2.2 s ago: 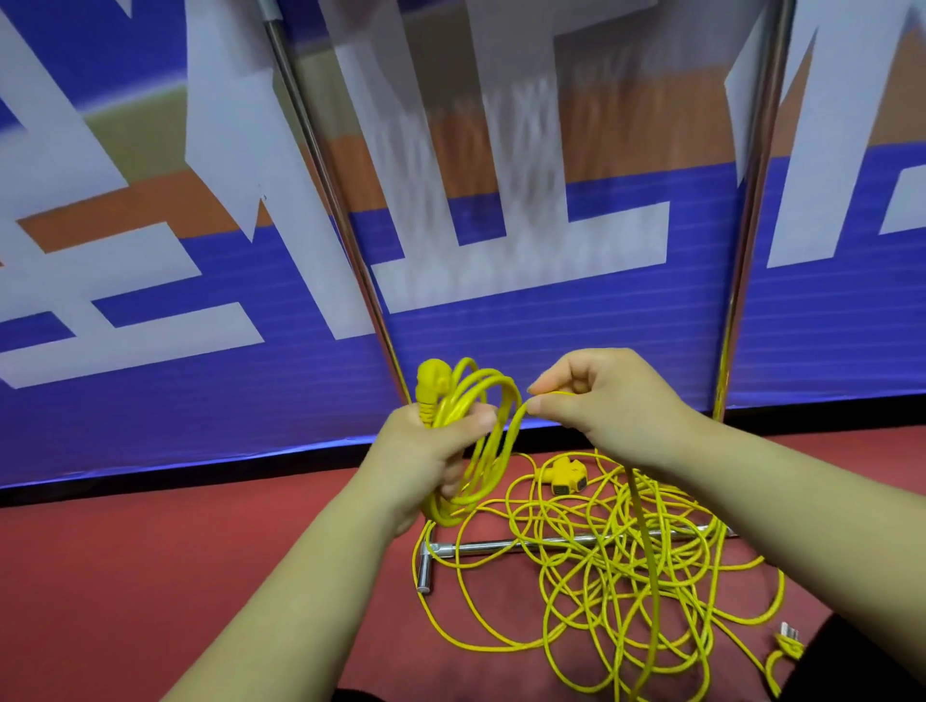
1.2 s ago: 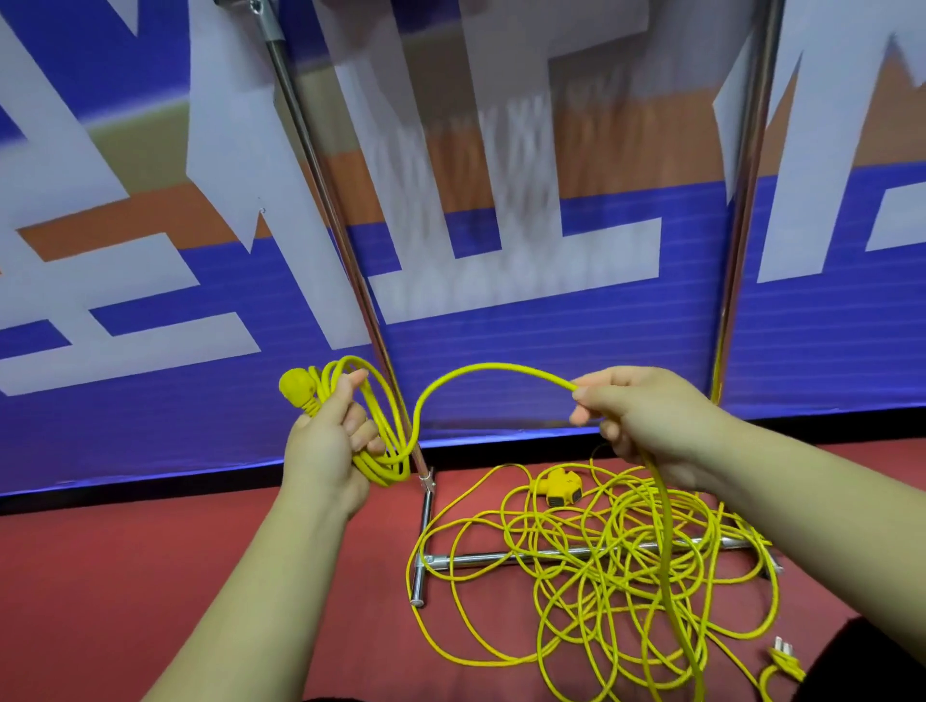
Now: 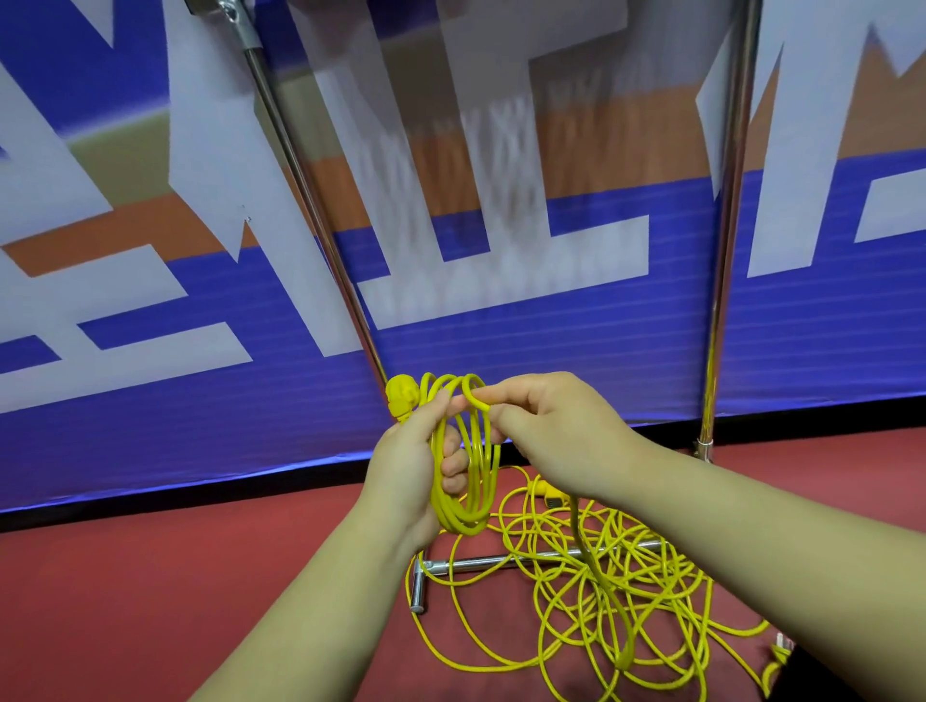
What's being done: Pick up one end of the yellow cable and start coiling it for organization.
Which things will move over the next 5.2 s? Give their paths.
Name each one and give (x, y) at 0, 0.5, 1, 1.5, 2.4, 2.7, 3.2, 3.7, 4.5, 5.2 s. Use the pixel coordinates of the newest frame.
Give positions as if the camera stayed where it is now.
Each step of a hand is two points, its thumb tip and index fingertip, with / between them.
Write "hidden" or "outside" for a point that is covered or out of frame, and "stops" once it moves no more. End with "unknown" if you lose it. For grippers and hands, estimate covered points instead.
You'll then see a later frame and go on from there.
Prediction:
yellow extension cable: (466, 456) (460, 444) (398, 425) (390, 422) (447, 424) (488, 427) (414, 407) (404, 434) (452, 446) (410, 421)
left hand: (450, 393)/(474, 400) (453, 392)/(458, 417) (368, 375)/(392, 378) (326, 358)/(340, 355) (460, 406)/(471, 395) (482, 406)/(465, 440) (366, 366)/(379, 365) (390, 389)/(401, 379) (435, 378)/(471, 398) (391, 362)/(396, 366)
right hand: (497, 407)/(465, 402) (473, 424)/(449, 405) (489, 448)/(457, 434) (497, 482)/(491, 481) (510, 412)/(494, 412) (532, 393)/(520, 387) (555, 434)/(542, 436) (555, 379)/(541, 365) (496, 401)/(480, 399) (482, 451)/(440, 423)

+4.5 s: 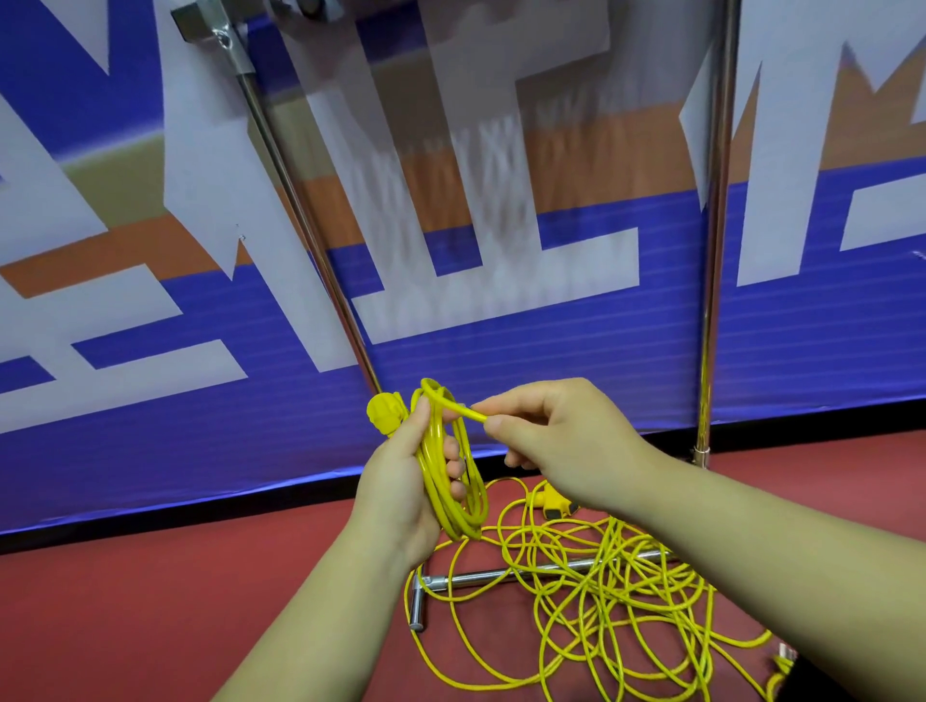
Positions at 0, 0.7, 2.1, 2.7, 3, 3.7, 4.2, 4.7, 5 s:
yellow extension cable: (446, 463) (402, 439) (465, 436) (392, 439) (389, 457) (381, 453) (437, 470) (452, 482) (450, 489)
left hand: (428, 394)/(464, 414) (383, 380)/(389, 384) (461, 415)/(457, 439) (352, 388)/(368, 403) (353, 398)/(372, 415) (322, 396)/(354, 399) (396, 404)/(451, 428) (424, 402)/(484, 440) (453, 412)/(476, 441)
right hand: (488, 417)/(472, 416) (475, 468)/(433, 441) (496, 406)/(484, 398) (549, 421)/(540, 416) (535, 410)/(522, 406) (571, 414)/(563, 414) (536, 394)/(524, 390) (508, 439)/(466, 433) (469, 475)/(465, 453)

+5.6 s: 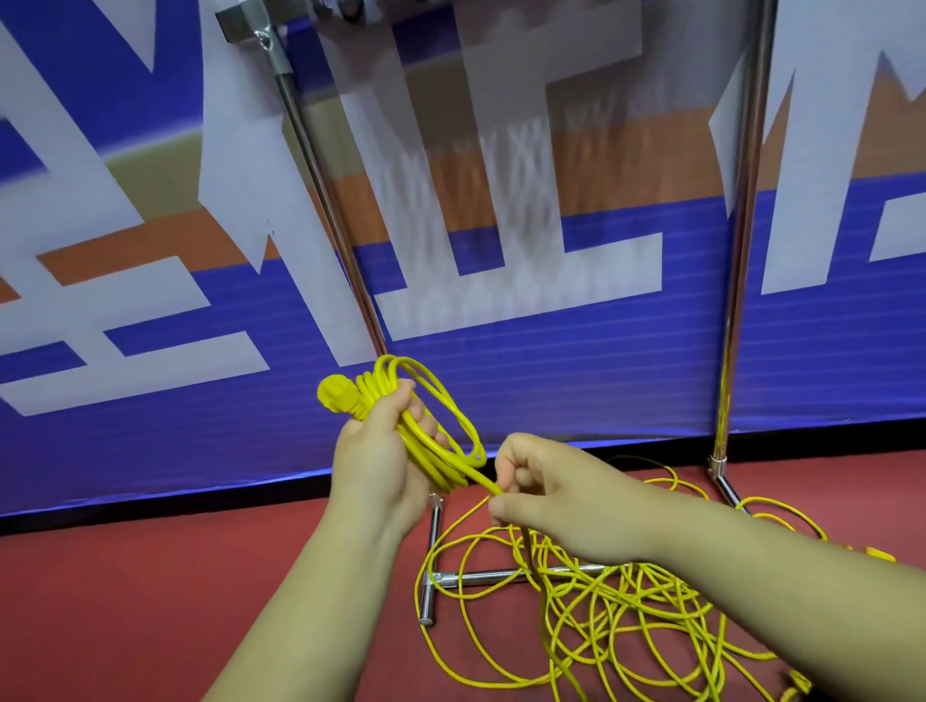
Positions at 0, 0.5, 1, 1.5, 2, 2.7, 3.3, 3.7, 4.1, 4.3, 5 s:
yellow extension cable: (427, 441) (417, 448) (396, 436) (438, 452) (511, 445) (392, 400) (388, 445) (479, 476) (475, 478) (479, 475) (417, 445)
left hand: (416, 384)/(412, 398) (400, 388)/(400, 394) (349, 375)/(363, 376) (439, 414)/(444, 416) (541, 447)/(537, 460) (357, 366)/(348, 397) (363, 400)/(382, 400) (491, 447)/(491, 462) (457, 404)/(504, 430) (453, 393)/(509, 427) (387, 386)/(400, 392)
right hand: (485, 503)/(500, 491) (492, 492)/(490, 483) (516, 522)/(528, 516) (528, 418)/(544, 422) (546, 389)/(554, 393) (583, 464)/(593, 455) (565, 415)/(556, 408) (552, 372)/(538, 357) (537, 398)/(518, 388) (518, 439)/(486, 433) (511, 506)/(526, 505)

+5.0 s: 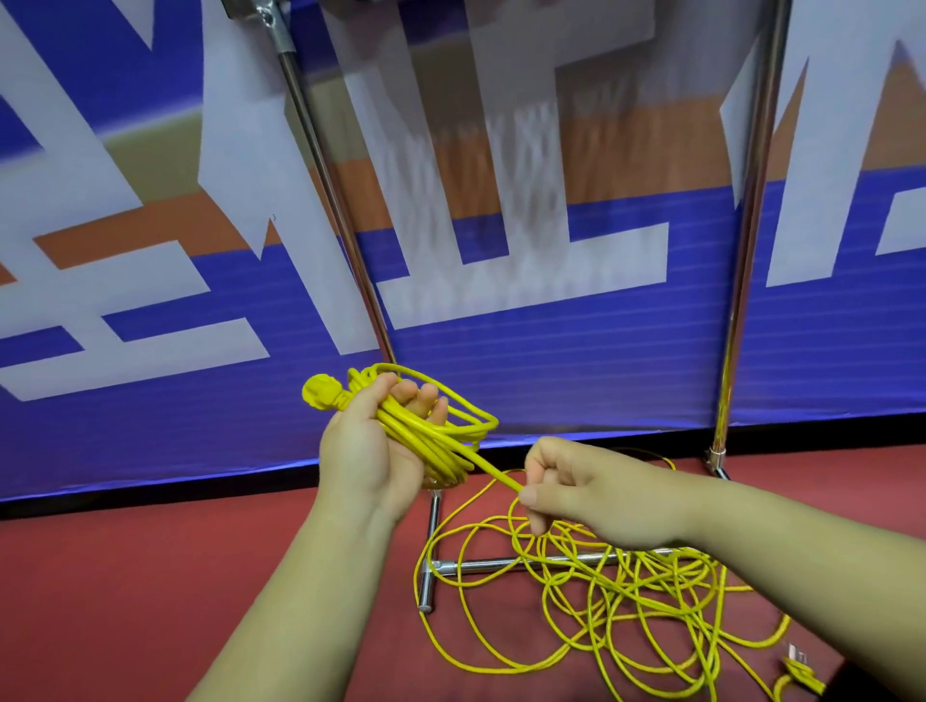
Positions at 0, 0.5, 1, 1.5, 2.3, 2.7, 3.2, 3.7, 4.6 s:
yellow extension cable: (422, 431) (401, 434) (435, 458) (471, 455) (457, 431) (416, 448) (450, 455) (478, 476) (472, 446)
left hand: (392, 372)/(406, 379) (373, 382)/(369, 401) (453, 409)/(451, 407) (462, 398)/(484, 394) (437, 376)/(424, 409) (388, 382)/(401, 382) (432, 393)/(444, 412) (478, 406)/(516, 440) (477, 394)/(481, 408)
right hand: (517, 494)/(531, 493) (535, 429)/(567, 444) (545, 425)/(532, 419) (568, 427)/(539, 418) (554, 462)/(559, 443) (559, 430)/(552, 416) (565, 401)/(552, 389) (548, 407)/(525, 390) (497, 450)/(510, 416)

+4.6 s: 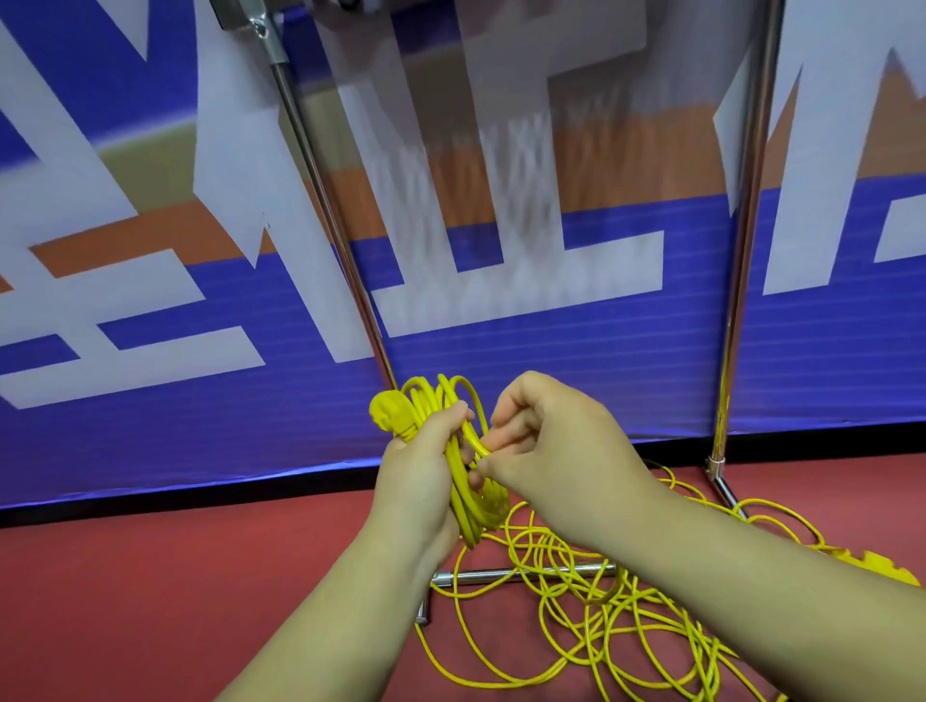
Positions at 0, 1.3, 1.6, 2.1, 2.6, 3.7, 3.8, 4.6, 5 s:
yellow extension cable: (460, 460) (356, 469) (416, 458) (498, 448) (394, 405) (422, 473) (433, 478) (432, 446) (376, 446)
left hand: (467, 406)/(470, 421) (350, 415)/(350, 426) (447, 452)/(457, 438) (494, 417)/(498, 428) (338, 357)/(351, 368) (412, 432)/(436, 432) (423, 427)/(455, 429) (428, 384)/(435, 407) (342, 378)/(350, 386)
right hand: (485, 464)/(498, 430) (514, 433)/(515, 430) (505, 422)/(500, 420) (551, 421)/(555, 404) (569, 460)/(581, 449) (528, 388)/(518, 385) (520, 391)/(507, 389) (476, 461)/(453, 441) (503, 509)/(521, 523)

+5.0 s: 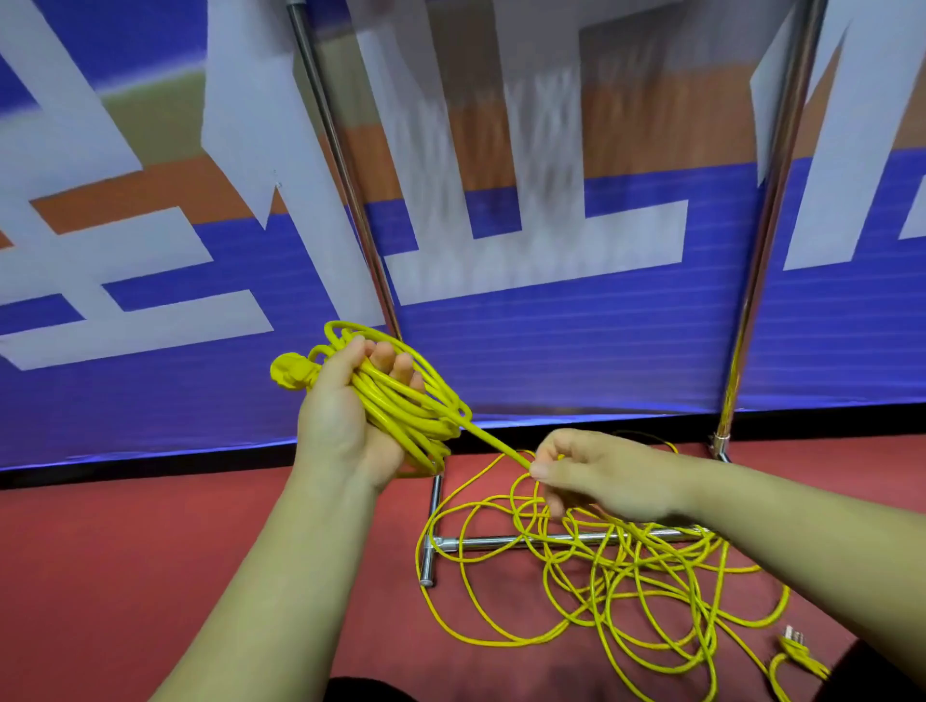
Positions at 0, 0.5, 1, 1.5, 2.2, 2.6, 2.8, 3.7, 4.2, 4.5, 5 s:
yellow extension cable: (402, 405) (389, 420) (493, 436) (422, 371) (407, 402) (480, 437) (486, 447) (407, 417) (379, 423) (383, 428) (429, 430)
left hand: (368, 335)/(378, 343) (386, 366)/(401, 361) (498, 405)/(510, 415) (375, 317)/(386, 331) (382, 357)/(402, 356) (493, 396)/(509, 407) (489, 384)/(530, 414) (389, 360)/(399, 350) (337, 346)/(349, 338) (339, 356)/(356, 352) (468, 411)/(464, 391)
right hand: (527, 470)/(544, 484) (555, 398)/(553, 406) (534, 389)/(518, 380) (581, 447)/(593, 438) (582, 379)/(575, 372) (574, 341)/(572, 344) (575, 351)/(559, 347) (518, 443)/(514, 428) (515, 500)/(553, 515) (527, 458)/(543, 463) (541, 376)/(543, 375)

